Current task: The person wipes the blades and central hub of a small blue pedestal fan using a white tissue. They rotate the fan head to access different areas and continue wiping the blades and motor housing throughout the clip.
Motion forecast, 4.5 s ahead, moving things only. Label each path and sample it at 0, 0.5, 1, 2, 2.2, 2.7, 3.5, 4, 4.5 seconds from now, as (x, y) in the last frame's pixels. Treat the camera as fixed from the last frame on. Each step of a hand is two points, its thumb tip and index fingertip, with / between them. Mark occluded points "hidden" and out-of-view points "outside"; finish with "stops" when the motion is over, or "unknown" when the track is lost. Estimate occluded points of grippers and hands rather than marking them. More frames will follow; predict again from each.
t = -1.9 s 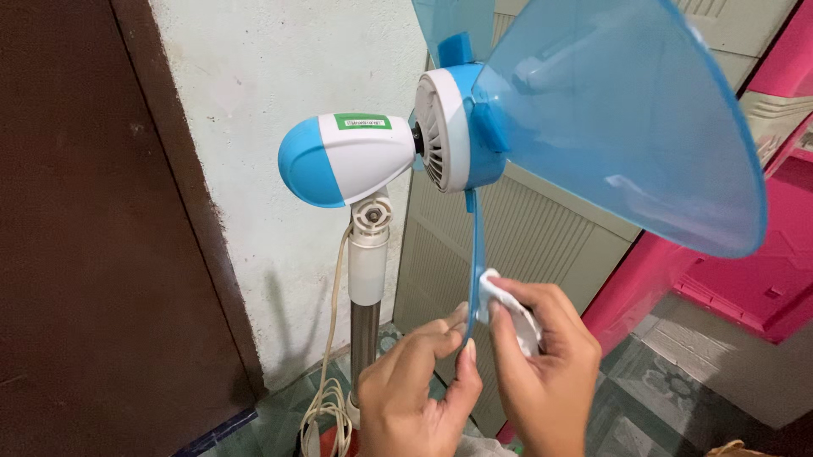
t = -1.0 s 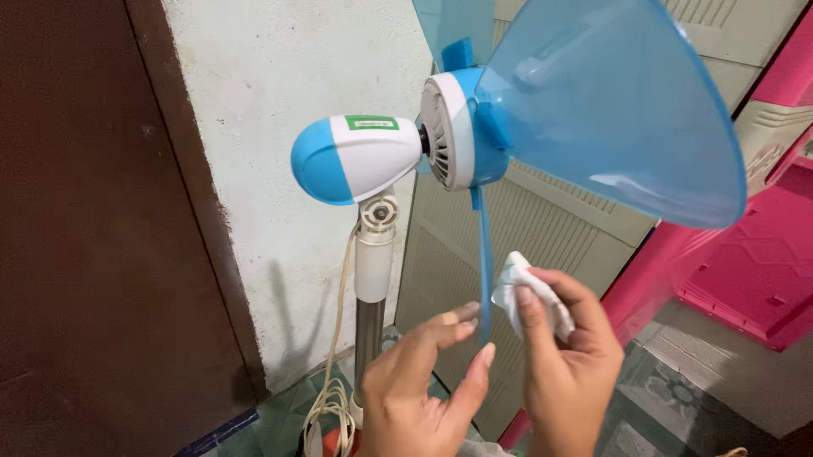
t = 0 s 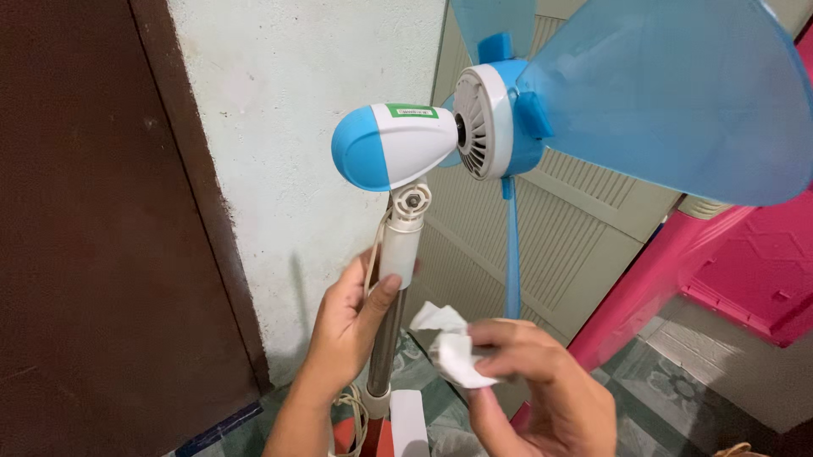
blue and white pedestal fan: (457, 131) (444, 126) (400, 118) (410, 121) (395, 123) (370, 125) (381, 131) stops
crumpled white tissue: (452, 347) (461, 340) (464, 338) (467, 327) (470, 325) (472, 322) (483, 90) (385, 79) (394, 79)
left hand: (395, 278)/(401, 250) (407, 286)/(398, 255) (415, 283)/(372, 260) (395, 280)/(398, 252) (403, 282)/(394, 250) (411, 287)/(383, 269) (406, 291)/(382, 247) stops
right hand: (472, 385)/(489, 368) (482, 370)/(498, 361) (485, 371)/(502, 361) (489, 360)/(501, 341) (493, 357)/(506, 341) (494, 355)/(506, 337) (523, 129)/(520, 97) (409, 104)/(390, 62) (393, 102)/(387, 76)

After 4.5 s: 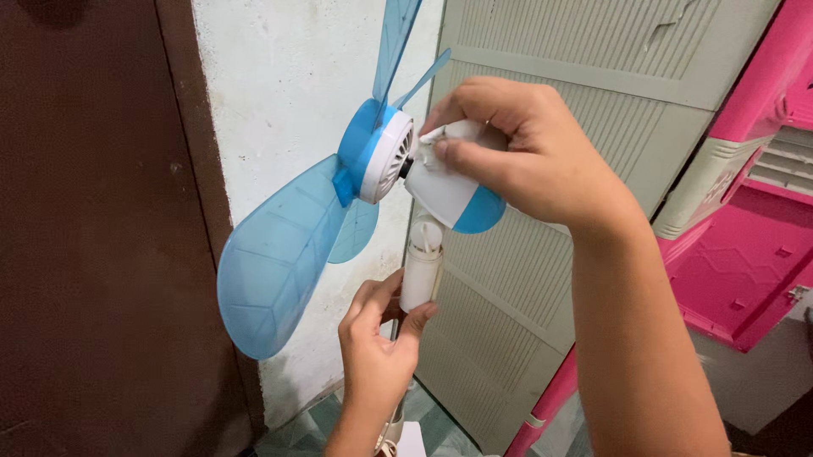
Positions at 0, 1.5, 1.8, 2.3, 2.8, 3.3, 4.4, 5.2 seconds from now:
blue and white pedestal fan: (406, 169) (407, 172) (408, 170) (406, 169) (404, 171) (403, 171) (394, 167) (385, 165)
crumpled white tissue: (445, 140) (438, 143) (437, 141) (432, 139) (431, 147) (435, 144) (420, 131) (413, 132)
left hand: (432, 305)/(408, 271) (433, 306)/(412, 273) (433, 305)/(410, 274) (432, 306)/(409, 272) (430, 305)/(408, 273) (432, 305)/(408, 273) (331, 268)/(321, 269) (328, 266)/(311, 260)
right hand: (446, 157)/(437, 137) (423, 149)/(433, 134) (424, 150)/(437, 134) (422, 148)/(430, 134) (423, 154)/(428, 141) (427, 149)/(433, 135) (411, 140)/(412, 122) (403, 136)/(407, 128)

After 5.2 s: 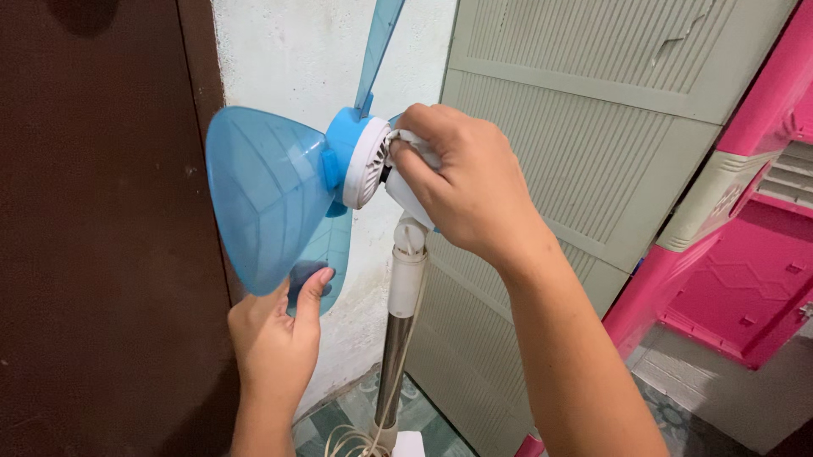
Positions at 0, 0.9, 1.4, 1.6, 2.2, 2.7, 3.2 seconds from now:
left hand: (325, 272)/(308, 266) (325, 274)/(311, 286) (328, 271)/(312, 276) (328, 274)/(311, 283) (300, 278)/(272, 266) (291, 281)/(268, 264) (288, 279)/(267, 263)

